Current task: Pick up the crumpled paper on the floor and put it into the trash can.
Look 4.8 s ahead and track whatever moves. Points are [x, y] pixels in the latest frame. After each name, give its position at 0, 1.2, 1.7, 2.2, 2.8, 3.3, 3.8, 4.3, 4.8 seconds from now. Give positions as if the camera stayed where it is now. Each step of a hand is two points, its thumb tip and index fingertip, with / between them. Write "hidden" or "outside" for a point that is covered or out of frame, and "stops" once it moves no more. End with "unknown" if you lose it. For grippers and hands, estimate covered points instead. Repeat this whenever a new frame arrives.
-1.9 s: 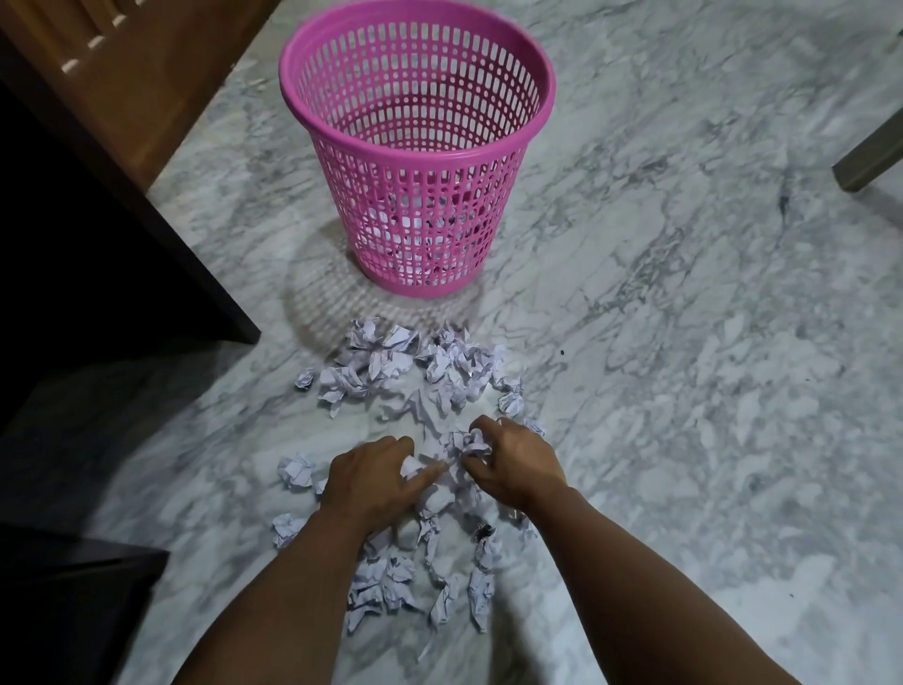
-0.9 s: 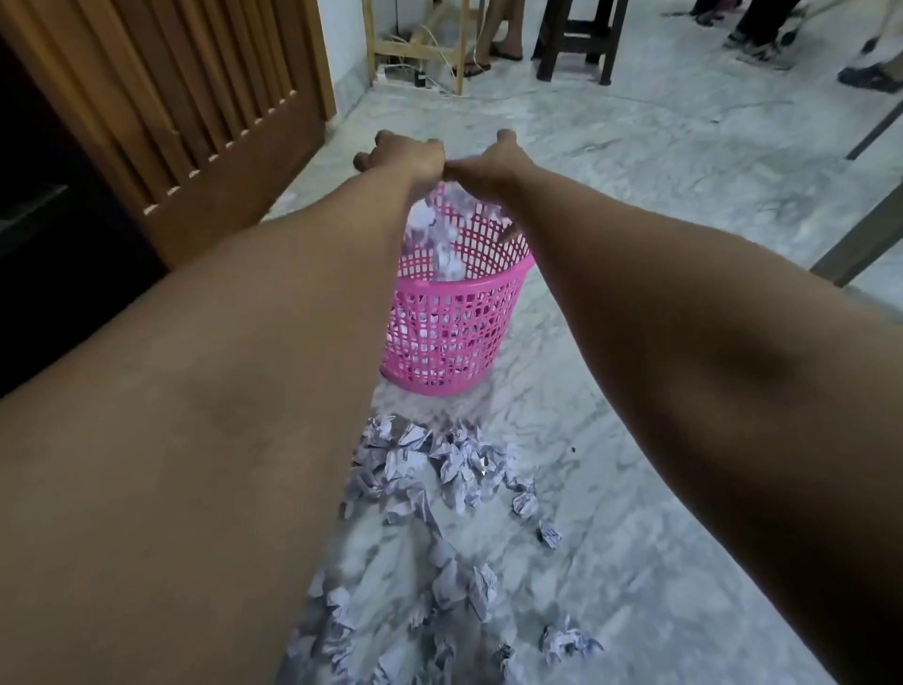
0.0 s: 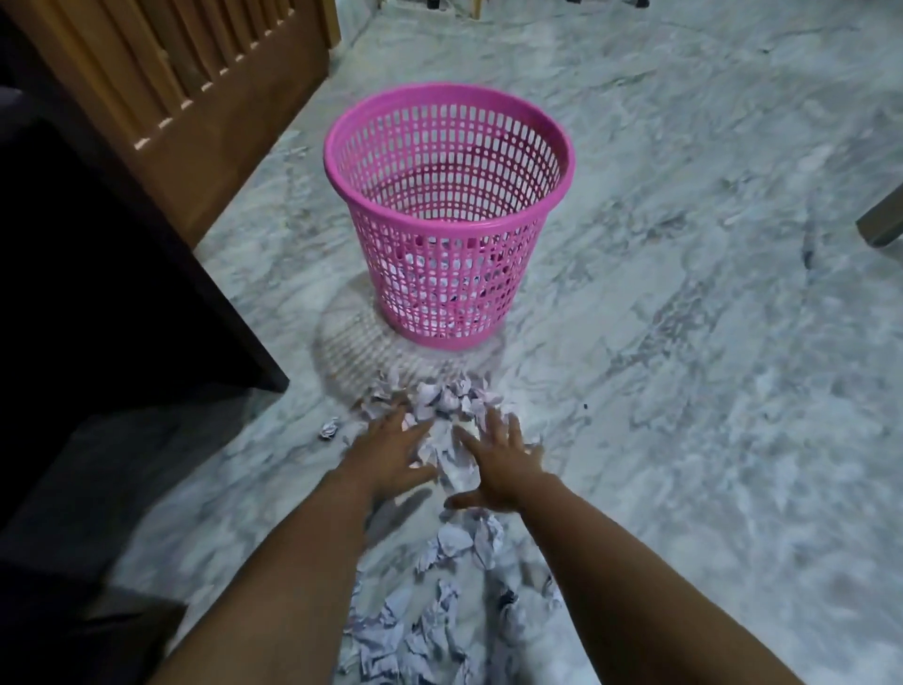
bunch of crumpled paper: [440, 441] [466, 25] hidden hidden hidden hidden hidden hidden hidden
bunch of crumpled paper: [406, 636] [406, 636] [406, 636] [406, 636] [485, 579] [470, 446] [477, 118] hidden hidden
left hand: [437, 470]/[432, 416] [407, 2]/[398, 9] [394, 222]/[361, 185] outside/[389, 552] [448, 565]/[456, 501] [438, 439]/[439, 426] [473, 100]/[431, 42] [367, 403]/[325, 360] [431, 559]/[396, 451]
right hand: [446, 505]/[458, 426] [496, 90]/[517, 117] [571, 184]/[573, 175] [483, 672]/[512, 530] [494, 537]/[496, 516] [490, 442]/[505, 437] [475, 37]/[480, 76] [592, 345]/[595, 347] [438, 577]/[448, 489]

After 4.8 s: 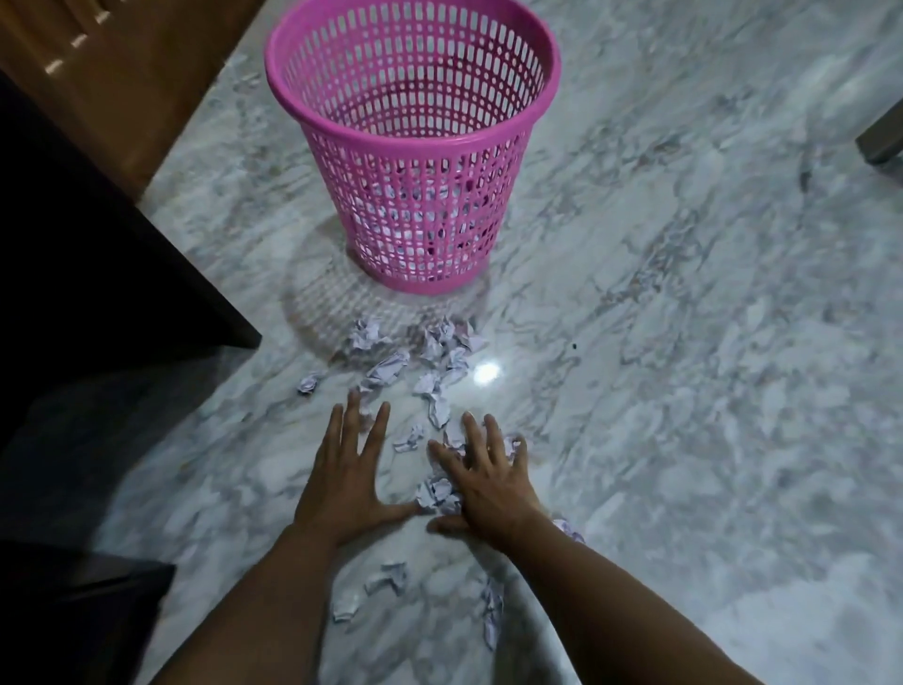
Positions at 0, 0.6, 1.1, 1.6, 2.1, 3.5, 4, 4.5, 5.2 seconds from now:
bunch of crumpled paper: [444, 490] [465, 437] outside hidden hidden hidden hidden hidden hidden
handful of crumpled paper scraps: hidden hidden [352, 507] [352, 507] [352, 507] [352, 507] [352, 507] [363, 539] [341, 46]
handful of crumpled paper scraps: hidden [404, 491] [404, 491] [404, 491] [404, 491] [404, 491] [404, 491] [405, 523] [523, 71]
left hand: [422, 506]/[378, 401] [376, 434]/[369, 449] outside [297, 268]/[290, 256] [412, 397]/[410, 352] [302, 110]/[294, 112] [369, 446]/[354, 408] [383, 590]/[381, 533] [353, 25]/[347, 67]
right hand: [430, 522]/[436, 436] [459, 421]/[472, 434] outside [550, 163]/[567, 206] [411, 417]/[426, 359] [539, 48]/[529, 55] [386, 473]/[398, 412] [391, 550]/[394, 521] [500, 20]/[506, 86]

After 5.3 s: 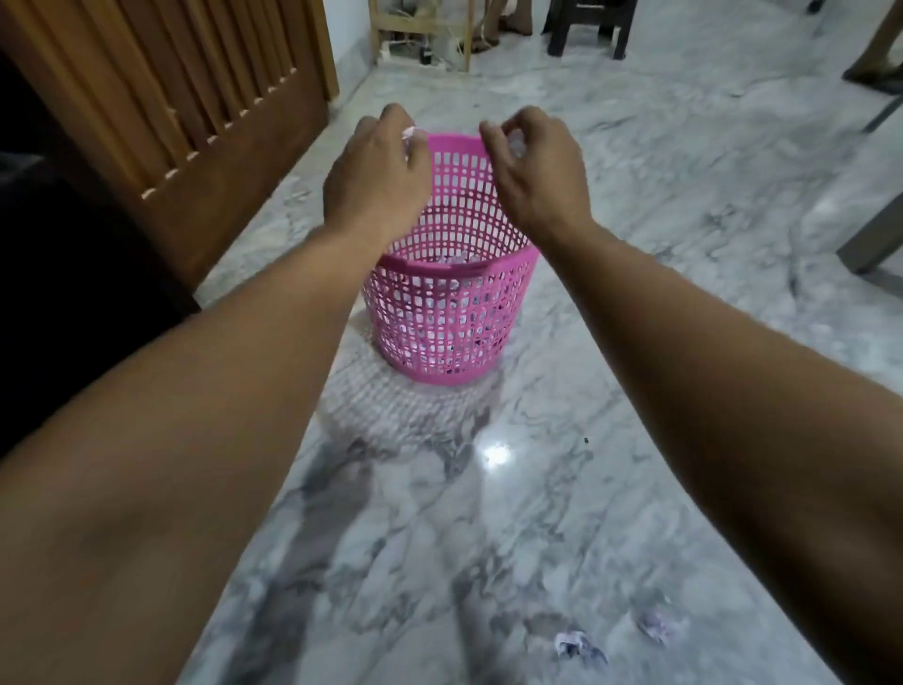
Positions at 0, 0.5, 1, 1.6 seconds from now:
crumpled paper ball: [577, 645] [577, 645] outside hidden
left hand: [419, 125]/[408, 128] [453, 384]/[431, 349] outside outside/[485, 669]
right hand: [482, 114]/[497, 133] [578, 349]/[585, 332] outside/[515, 659] [649, 610]/[677, 588]

